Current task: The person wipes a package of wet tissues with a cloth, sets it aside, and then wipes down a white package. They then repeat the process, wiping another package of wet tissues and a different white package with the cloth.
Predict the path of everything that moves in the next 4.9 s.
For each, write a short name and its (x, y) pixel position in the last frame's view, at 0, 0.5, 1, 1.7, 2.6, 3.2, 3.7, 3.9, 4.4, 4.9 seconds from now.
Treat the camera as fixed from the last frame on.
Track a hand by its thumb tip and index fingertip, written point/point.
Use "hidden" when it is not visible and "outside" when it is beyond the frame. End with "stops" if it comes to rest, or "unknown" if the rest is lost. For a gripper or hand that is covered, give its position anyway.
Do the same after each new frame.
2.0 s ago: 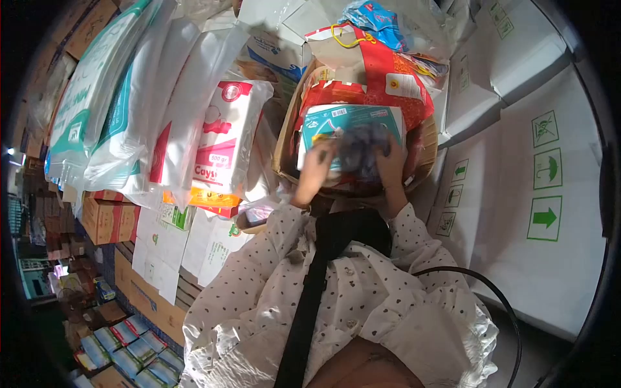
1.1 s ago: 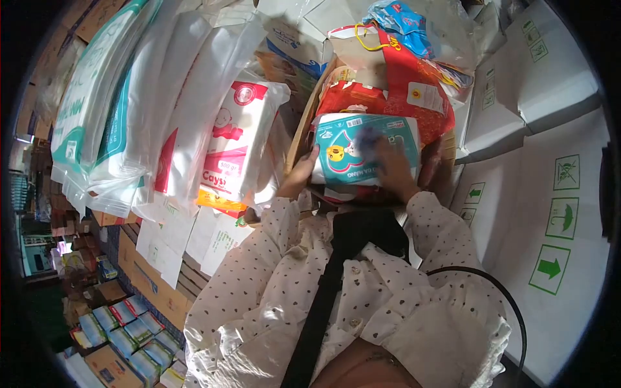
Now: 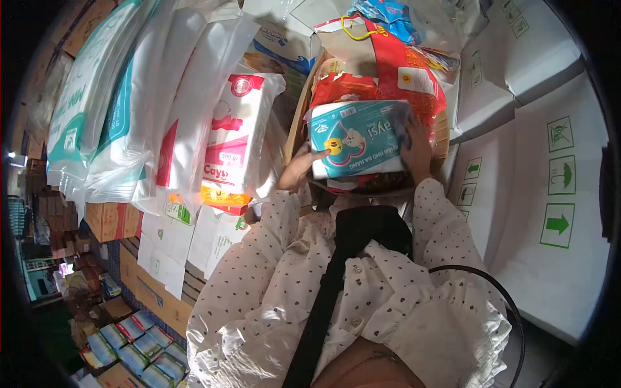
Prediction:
teal and white tissue pack: (359, 139) (372, 145) (367, 152) (371, 161) (371, 158) (384, 161) (372, 160) (372, 160) (373, 164) (375, 157)
blue-grey cloth: (401, 124) (309, 116) (418, 120) (362, 121) (422, 132) (330, 123) (421, 136) (420, 136) (429, 154) (453, 157)
left hand: (329, 150)/(326, 144) (333, 170)/(324, 147) (337, 173)/(327, 143) (319, 134)/(316, 134) (318, 125)/(324, 131) (312, 130)/(319, 134) (319, 139)/(325, 144) (309, 139)/(320, 165) (314, 141)/(342, 175) (308, 138)/(344, 159)
right hand: (406, 138)/(405, 119) (311, 131)/(311, 113) (413, 115)/(418, 111) (360, 123)/(367, 109) (421, 125)/(425, 125) (332, 130)/(339, 117) (423, 135)/(424, 126) (424, 137)/(428, 129) (435, 155)/(437, 147) (468, 147)/(455, 139)

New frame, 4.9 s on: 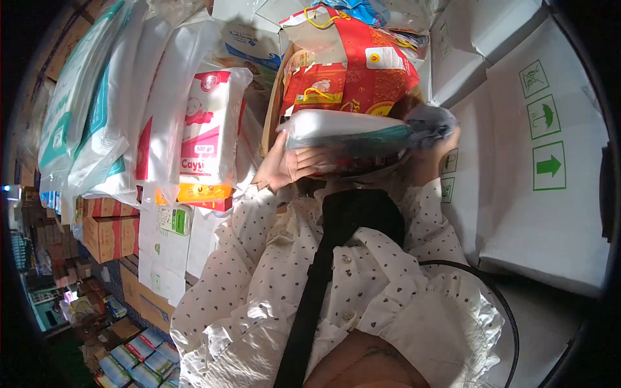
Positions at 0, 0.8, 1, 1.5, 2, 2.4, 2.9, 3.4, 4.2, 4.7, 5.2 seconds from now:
teal and white tissue pack: (347, 136) (342, 110) (335, 124) (337, 122) (327, 126) (334, 123) (327, 127) (335, 123) (314, 86) (332, 76) (328, 99)
blue-grey cloth: (429, 126) (440, 105) (396, 123) (305, 120) (367, 89) (280, 128) (361, 87) (281, 140) (357, 53) (302, 91) (307, 76)
left hand: (279, 127)/(319, 144) (291, 143)/(301, 130) (291, 141)/(304, 136) (288, 136)/(299, 137) (307, 146)/(302, 139) (304, 152)/(295, 142) (308, 148)/(298, 139) (307, 158)/(299, 146) (309, 114)/(289, 85) (328, 127)/(328, 113) (330, 125)/(333, 111)
right hand: (443, 114)/(429, 107) (451, 99)/(439, 91) (414, 101)/(399, 98) (323, 132)/(303, 119) (370, 95)/(368, 78) (295, 141)/(285, 128) (364, 100)/(364, 85) (299, 149)/(284, 139) (365, 55)/(362, 28) (336, 96)/(318, 84) (339, 74)/(326, 67)

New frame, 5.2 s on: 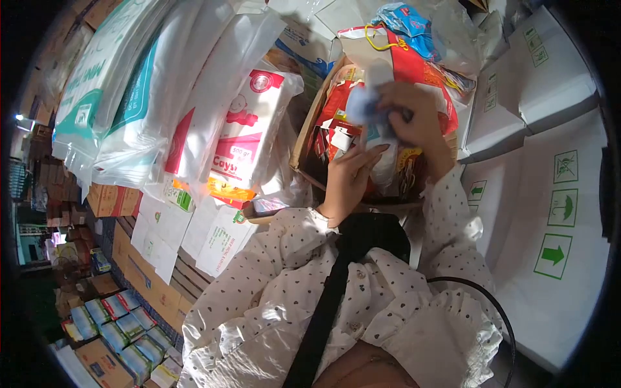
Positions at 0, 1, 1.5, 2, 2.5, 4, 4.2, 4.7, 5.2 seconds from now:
teal and white tissue pack: (378, 134) (382, 116) (388, 129) (378, 120) (370, 111) (359, 145) (366, 143) (367, 142) (360, 129)
blue-grey cloth: (364, 105) (372, 140) (368, 72) (370, 57) (423, 116) (379, 107) (411, 101) (423, 112) (382, 116)
left hand: (374, 160)/(381, 147) (369, 167)/(376, 155) (389, 173)/(393, 153) (378, 152)/(377, 100) (361, 84)/(346, 97) (311, 138)/(307, 155) (313, 134)/(308, 148) (336, 168)/(321, 143) (344, 119)/(341, 116)
right hand: (395, 112)/(384, 101) (399, 146)/(389, 139) (385, 80)/(379, 68) (385, 72)/(380, 58) (435, 114)/(439, 95) (384, 122)/(387, 112) (415, 111)/(418, 101) (433, 111)/(434, 105) (389, 131)/(389, 117)

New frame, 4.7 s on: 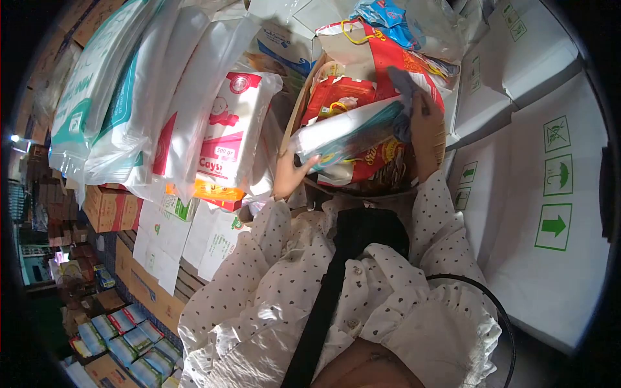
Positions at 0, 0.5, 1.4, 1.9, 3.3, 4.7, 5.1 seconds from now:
teal and white tissue pack: (349, 133) (340, 121) (337, 135) (336, 136) (338, 132) (314, 117) (331, 118)
blue-grey cloth: (403, 97) (360, 105) (318, 134) (310, 129) (365, 76) (296, 99) (347, 82)
left hand: (321, 162)/(305, 139) (322, 111)/(321, 110) (283, 144)/(302, 136) (281, 147)/(304, 140) (306, 146)/(322, 146) (293, 151)/(309, 150) (321, 165)/(298, 136)
right hand: (412, 95)/(413, 89) (368, 118)/(368, 105) (332, 148)/(322, 136) (326, 139)/(315, 126) (376, 87)/(371, 75) (318, 104)/(306, 98) (354, 89)/(351, 82)

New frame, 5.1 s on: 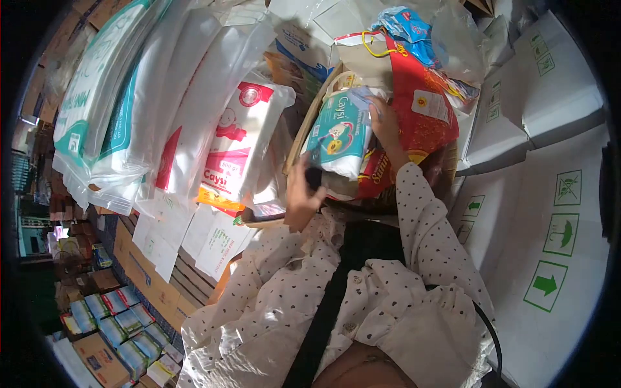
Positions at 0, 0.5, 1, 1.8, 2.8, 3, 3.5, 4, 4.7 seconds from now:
teal and white tissue pack: (342, 134) (343, 105) (371, 109) (345, 120) (353, 123) (358, 121) (346, 107) (280, 135) hidden
blue-grey cloth: (362, 98) (405, 113) (294, 132) (313, 167) (413, 115) (436, 96) (441, 106) (424, 126) (408, 144)
left hand: (326, 185)/(306, 153) (340, 138)/(326, 110) (278, 129)/(291, 111) (277, 128)/(297, 120) (282, 118)/(302, 105) (279, 129)/(300, 113) (260, 139)/(271, 90) (165, 208)/(197, 107) unknown
right hand: (368, 106)/(366, 98) (423, 104)/(411, 96) (320, 166)/(298, 145) (334, 188)/(320, 176) (423, 128)/(427, 113) (450, 91)/(453, 80) (462, 81)/(461, 70) (426, 117)/(420, 115) (423, 117)/(416, 116)

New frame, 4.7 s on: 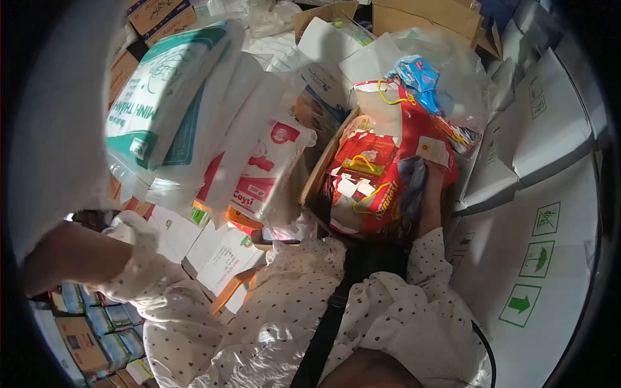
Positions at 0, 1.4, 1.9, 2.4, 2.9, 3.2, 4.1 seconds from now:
teal and white tissue pack: (60, 126) (120, 86) (123, 54) stops
blue-grey cloth: (411, 184) (421, 195) (423, 197) (423, 196) (424, 188) (441, 139) hidden
right hand: (427, 160)/(420, 159) (439, 170)/(429, 170) (437, 172)/(428, 173) (438, 171)/(429, 169) (442, 164)/(433, 161) (457, 122)/(461, 121) (471, 69)/(477, 71)

